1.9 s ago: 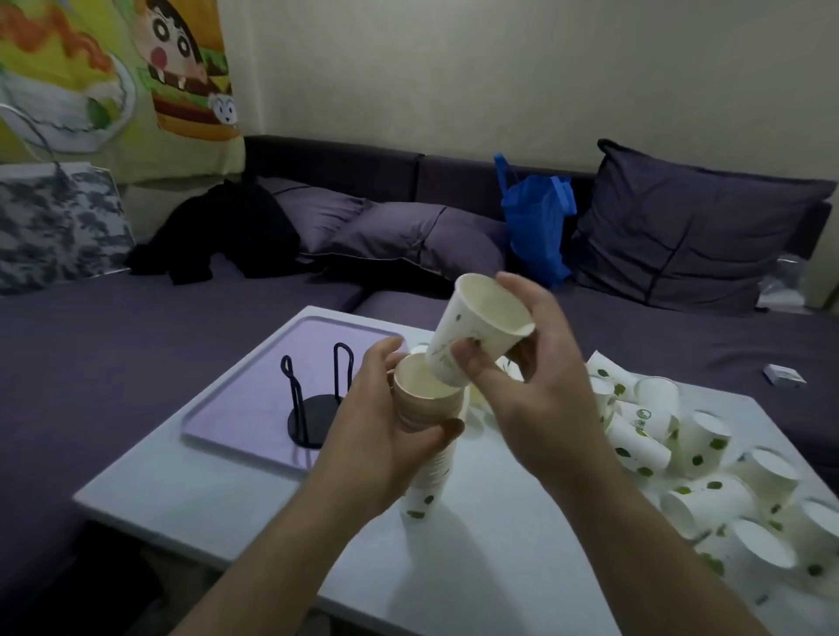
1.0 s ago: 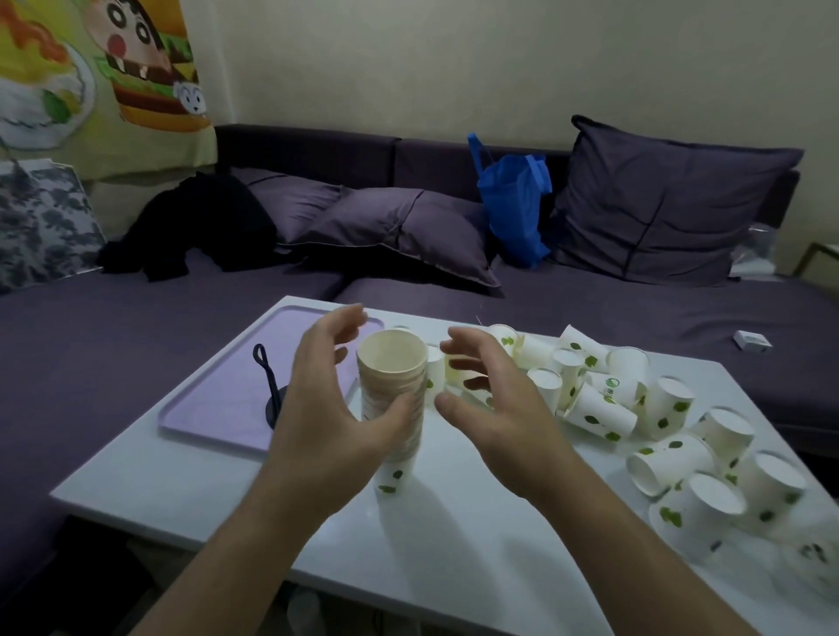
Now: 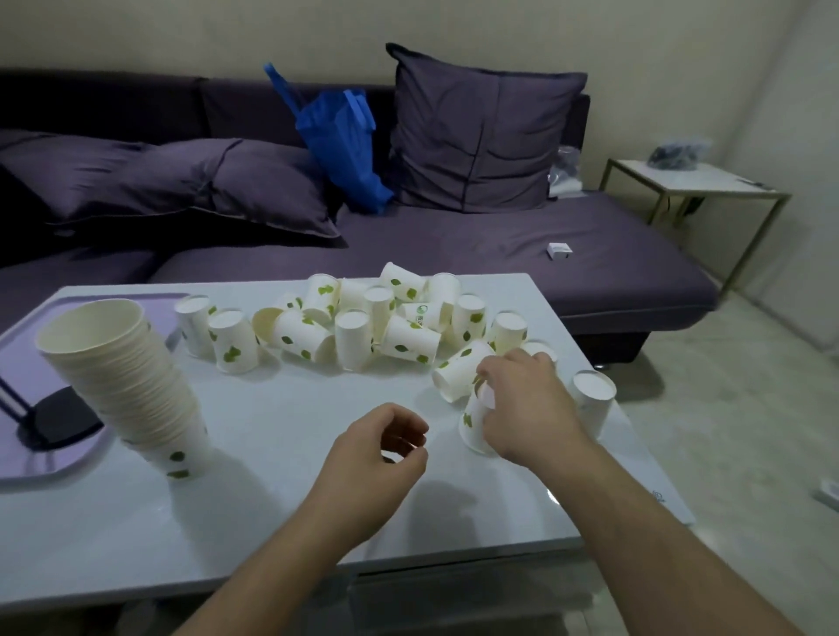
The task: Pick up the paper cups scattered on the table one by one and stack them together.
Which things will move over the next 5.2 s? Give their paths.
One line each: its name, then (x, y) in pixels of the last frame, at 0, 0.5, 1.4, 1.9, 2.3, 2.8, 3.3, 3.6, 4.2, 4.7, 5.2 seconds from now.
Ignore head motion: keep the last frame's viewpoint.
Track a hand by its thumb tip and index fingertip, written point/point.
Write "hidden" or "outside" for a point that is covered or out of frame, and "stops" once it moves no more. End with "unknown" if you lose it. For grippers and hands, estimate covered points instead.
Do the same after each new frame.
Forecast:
leaf-print paper cup: (482, 417) (442, 412) (283, 400) outside outside hidden hidden hidden hidden hidden hidden
panda-print paper cup: (590, 400) (541, 395) (410, 383) (268, 328) (180, 247) (62, 312) hidden hidden hidden hidden hidden
leaf-print paper cup: (461, 371) (461, 371) (461, 371) (461, 371) (461, 371) (461, 371) (461, 371) (461, 371) (411, 373) (369, 420) (356, 416)
leaf-print paper cup: (537, 357) (537, 357) (537, 357) (537, 357) (537, 357) (537, 357) (537, 357) (537, 357) (537, 357) (537, 357) (489, 389)
left hand: (422, 446)/(426, 427) (448, 423)/(415, 385) (344, 417)/(303, 354) (24, 284)/outside (117, 363)/(60, 303) (111, 376)/(26, 295) (264, 407)/(257, 374) (342, 427)/(349, 413) (366, 408)/(359, 397) (381, 413)/(357, 396) (368, 409)/(341, 386)
right hand: (496, 409)/(480, 372) (526, 358)/(528, 353) (386, 413)/(389, 372) (241, 375)/(241, 314) (138, 287)/(179, 222) (56, 362)/(120, 256) (322, 373)/(309, 345) (423, 366)/(447, 334) (394, 388)/(426, 327) (507, 349)/(520, 324) (474, 376)/(506, 365)

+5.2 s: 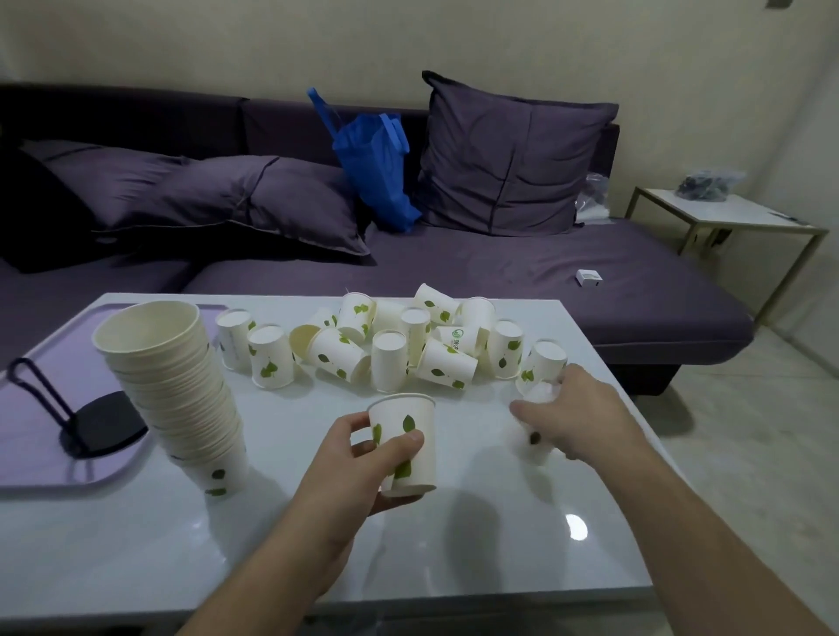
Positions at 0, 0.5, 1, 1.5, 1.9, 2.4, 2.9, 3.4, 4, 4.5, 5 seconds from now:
leaf-print paper cup: (402, 443) (332, 426) outside (88, 325) hidden hidden hidden hidden hidden hidden hidden
leaf-print paper cup: (535, 422) (426, 429) (353, 373) (235, 299) (102, 273) (101, 317) hidden hidden hidden hidden hidden
white printed paper cup: (389, 361) (389, 361) hidden hidden hidden hidden (380, 361) (371, 378) (331, 448) (339, 422) (34, 211)
leaf-print paper cup: (447, 365) (447, 365) (447, 365) (447, 365) (447, 365) (447, 365) (447, 365) (442, 364) (437, 363) (402, 373) (342, 396)
left hand: (417, 437)/(386, 411) (366, 409)/(318, 366) (99, 276)/outside (179, 372)/(100, 301) (179, 383)/(116, 321) (173, 372)/(73, 279) (342, 460)/(344, 437) (351, 423)/(322, 391) (357, 440)/(327, 395) (359, 431)/(334, 368) (56, 226)/outside
right hand: (520, 407)/(551, 398) (401, 460)/(407, 421) (346, 385)/(358, 344) (218, 319)/(264, 278) (100, 313)/(152, 243) (279, 414)/(301, 329) (374, 374)/(387, 344) (383, 348)/(401, 340) (437, 388)/(444, 339) (387, 394)/(404, 364) (321, 393)/(346, 364)

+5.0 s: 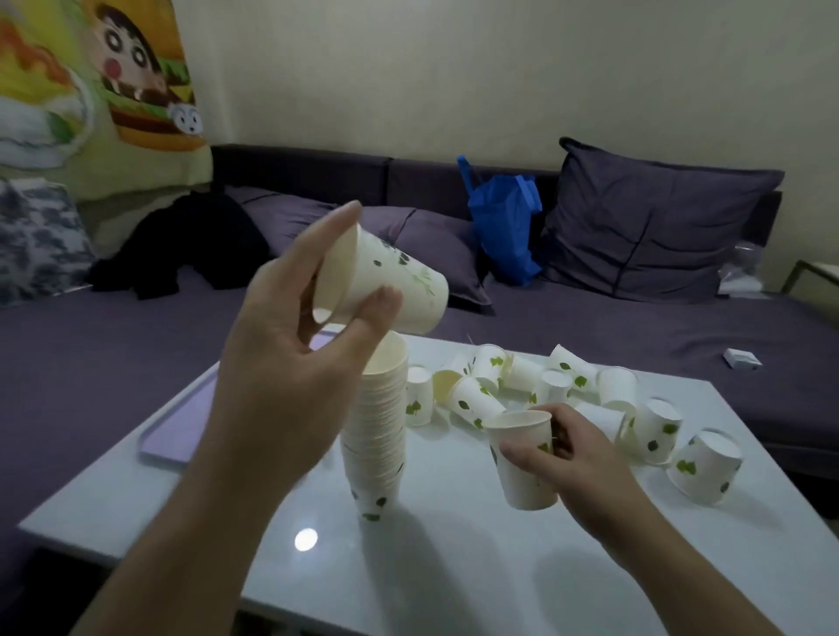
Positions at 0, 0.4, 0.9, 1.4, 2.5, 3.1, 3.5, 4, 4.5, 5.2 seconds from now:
leaf-print paper cup: (704, 466) (704, 466) (704, 466) (704, 466) (704, 466) (704, 466) (704, 466) (704, 466) (704, 457) (643, 451)
white printed paper cup: (380, 282) (361, 334) (365, 355) hidden hidden hidden hidden hidden hidden hidden
leaf-print paper cup: (522, 456) (501, 447) (479, 348) (377, 332) (389, 355) stops
green-logo paper cup: (598, 420) (598, 420) (598, 420) (598, 420) (598, 420) (598, 420) (592, 419) (587, 473) (611, 493) (586, 484)
left hand: (393, 295)/(360, 208) (383, 365)/(350, 280) (395, 386)/(341, 292) (387, 398)/(350, 332) (424, 359)/(398, 326) (441, 375)/(395, 307) (557, 473)/(566, 442) (602, 508)/(561, 429) (616, 508)/(591, 466) (597, 482)/(564, 426)
right hand: (506, 450)/(516, 423) (483, 440)/(494, 412) (467, 348)/(486, 315) (358, 364)/(386, 307) (566, 417)/(572, 407) (569, 438)/(571, 426) (603, 439)/(597, 428) (601, 448)/(596, 457) (700, 452)/(704, 422) (656, 470)/(634, 430)

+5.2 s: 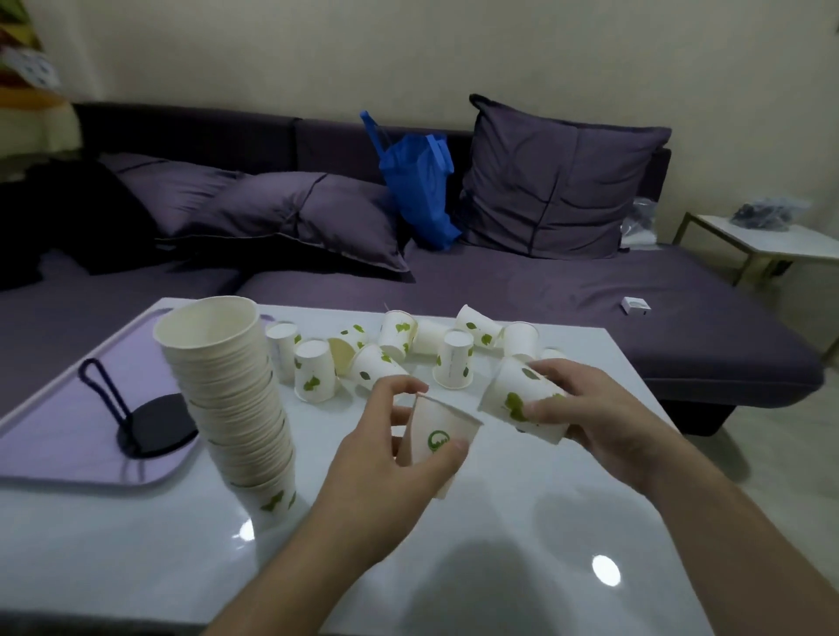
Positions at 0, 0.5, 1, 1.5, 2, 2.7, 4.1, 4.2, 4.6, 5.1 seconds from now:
stack of paper cups: (233, 407) (233, 407) (233, 407) (233, 407) (252, 393) (188, 360) (135, 355) stops
leaf-print paper cup: (527, 400) (412, 338) (343, 289) (205, 270) (240, 310) (168, 273) (158, 274) (158, 274) (158, 274) hidden
green-logo paper cup: (437, 443) (97, 231) (117, 298) hidden hidden hidden hidden hidden hidden hidden
leaf-print paper cup: (313, 370) (313, 370) (313, 370) (313, 370) (313, 370) (313, 370) (309, 439) (306, 444) (308, 436) (120, 240)
leaf-print paper cup: (378, 368) (378, 368) (378, 368) (378, 368) (378, 368) (378, 368) (378, 368) (378, 368) (367, 381) (329, 361)
left hand: (464, 438)/(431, 386) (275, 281)/(170, 215) (234, 342)/(150, 257) (247, 386)/(197, 327) (273, 471)/(241, 417) (225, 435)/(184, 409) (301, 427)/(272, 409) (304, 432)/(280, 411) (308, 432)/(272, 402) (85, 242)/(51, 171)
right hand: (527, 417)/(515, 381) (411, 362)/(396, 333) (327, 319)/(342, 277) (191, 321)/(230, 252) (268, 506)/(271, 432) (214, 459)/(229, 423) (385, 376)/(384, 383) (384, 370)/(391, 356) (356, 408)/(377, 387) (296, 396)/(326, 349)

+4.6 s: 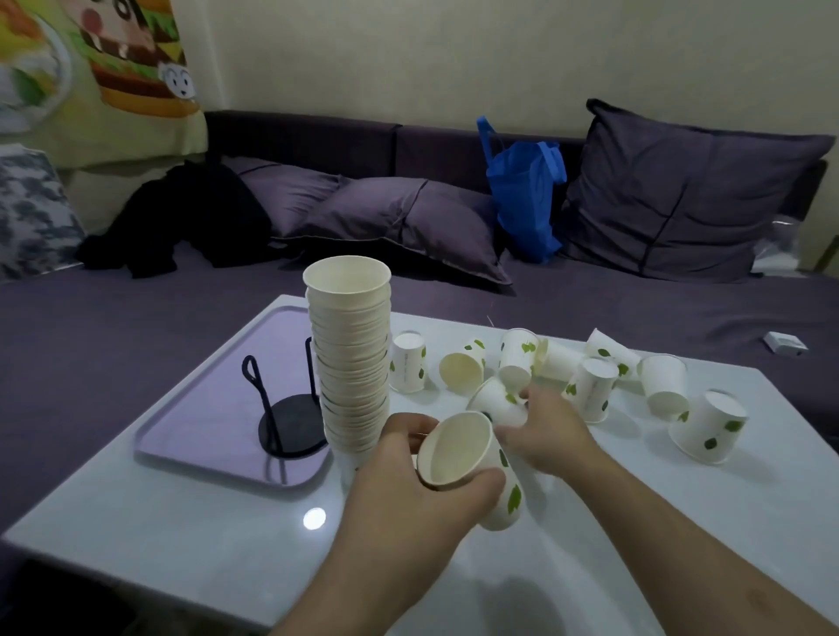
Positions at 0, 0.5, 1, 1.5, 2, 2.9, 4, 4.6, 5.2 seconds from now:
leaf-print paper cup: (472, 468) (368, 248) (342, 249) (346, 278) hidden hidden hidden hidden hidden
leaf-print paper cup: (498, 404) (497, 387) (471, 351) (382, 163) (345, 271) (345, 271) (345, 271) (345, 271) hidden
leaf-print paper cup: (408, 361) (408, 361) (408, 361) (408, 361) (408, 361) (404, 369) (452, 464) (459, 419) (316, 189)
leaf-print paper cup: (463, 367) (463, 367) (463, 367) (463, 367) (463, 367) (463, 367) (462, 368) (572, 360) (503, 328)
left hand: (501, 473)/(451, 430) (411, 264)/(342, 180) (379, 273)/(334, 206) (379, 319)/(324, 260) (378, 333)/(292, 259) (444, 464)/(443, 447) (491, 472)/(438, 446) (515, 460)/(441, 360) (369, 233)/(314, 161)
right hand: (491, 434)/(512, 412) (475, 426)/(491, 374) (446, 392)/(469, 339) (356, 217)/(393, 156) (393, 331)/(417, 255) (398, 354)/(414, 356) (474, 404)/(465, 351) (533, 373)/(594, 281) (501, 329)/(523, 273)

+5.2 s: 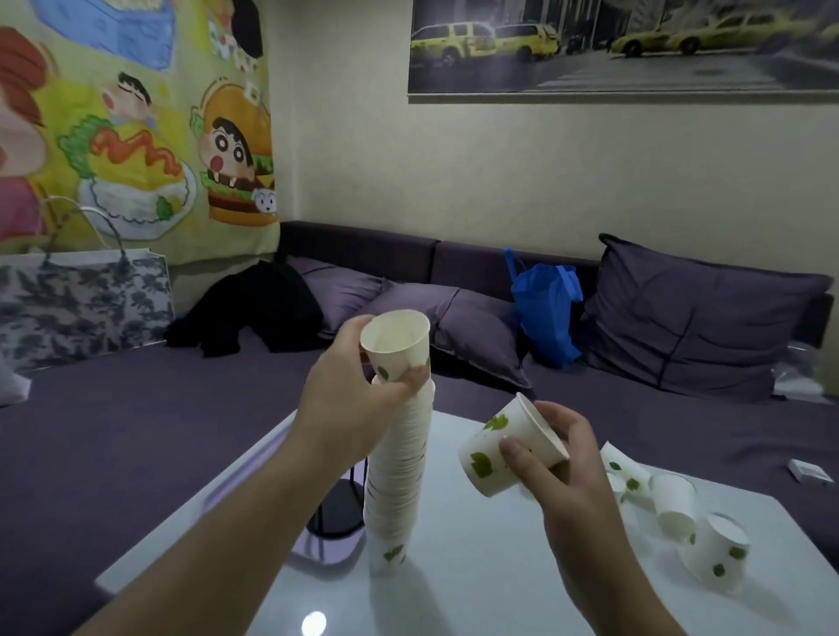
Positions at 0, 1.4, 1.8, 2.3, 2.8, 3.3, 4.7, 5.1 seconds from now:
leaf-print paper cup: (511, 446) (405, 383) (405, 383) (405, 383) (405, 383) (405, 383) hidden hidden
leaf-print paper cup: (534, 460) (534, 460) (534, 460) (523, 468) (505, 540) (514, 538) (406, 341) (402, 376)
leaf-print paper cup: (605, 495) (605, 495) (605, 495) (605, 495) (605, 517) (605, 542) (530, 517) (519, 491)
left hand: (425, 372)/(393, 322) (507, 504)/(512, 484) (508, 537)/(511, 514) (505, 512)/(496, 493) (525, 530)/(499, 517) (536, 526)/(508, 510) (431, 355)/(394, 306) (434, 401)/(376, 330)
right hand: (509, 448)/(527, 406) (524, 511)/(528, 482) (546, 504)/(554, 458) (516, 482)/(532, 430) (580, 497)/(584, 463) (597, 534)/(611, 517) (548, 540)/(511, 498) (522, 510)/(507, 471)

